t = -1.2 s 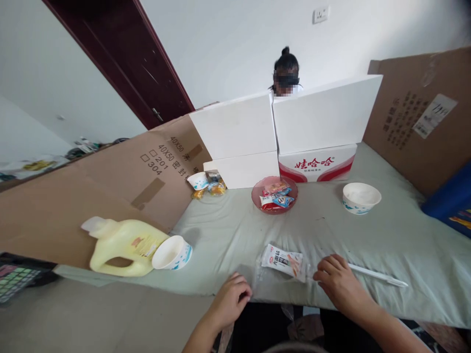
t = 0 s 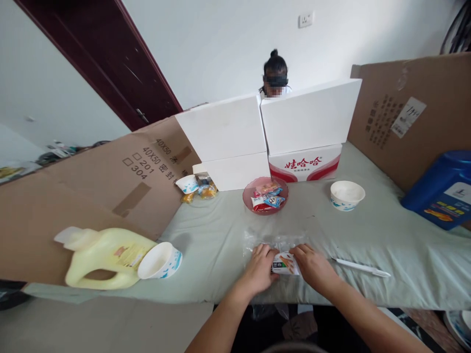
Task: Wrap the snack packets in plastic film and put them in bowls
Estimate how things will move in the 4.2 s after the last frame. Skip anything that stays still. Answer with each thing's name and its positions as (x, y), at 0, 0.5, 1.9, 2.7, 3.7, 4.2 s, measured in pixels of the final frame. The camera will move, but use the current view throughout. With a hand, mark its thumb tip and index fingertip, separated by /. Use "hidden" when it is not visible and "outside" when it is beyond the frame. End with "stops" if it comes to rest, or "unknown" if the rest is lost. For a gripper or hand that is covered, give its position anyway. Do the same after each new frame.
white biscuit snack packets: (284, 263) (277, 244) (268, 190) (270, 194) stops
clear plastic film: (278, 253) (272, 269) (265, 267) (278, 266) (281, 264) (286, 255)
left hand: (277, 275)/(279, 254) (271, 248)/(271, 236) (266, 203)/(263, 187) (270, 251)/(269, 234) (245, 254)/(247, 256) (263, 249)/(264, 237)
right hand: (300, 257)/(292, 256) (299, 260)/(290, 251) (299, 260)/(290, 249) (290, 252)/(288, 236) (317, 255)/(315, 254) (315, 250)/(312, 239)

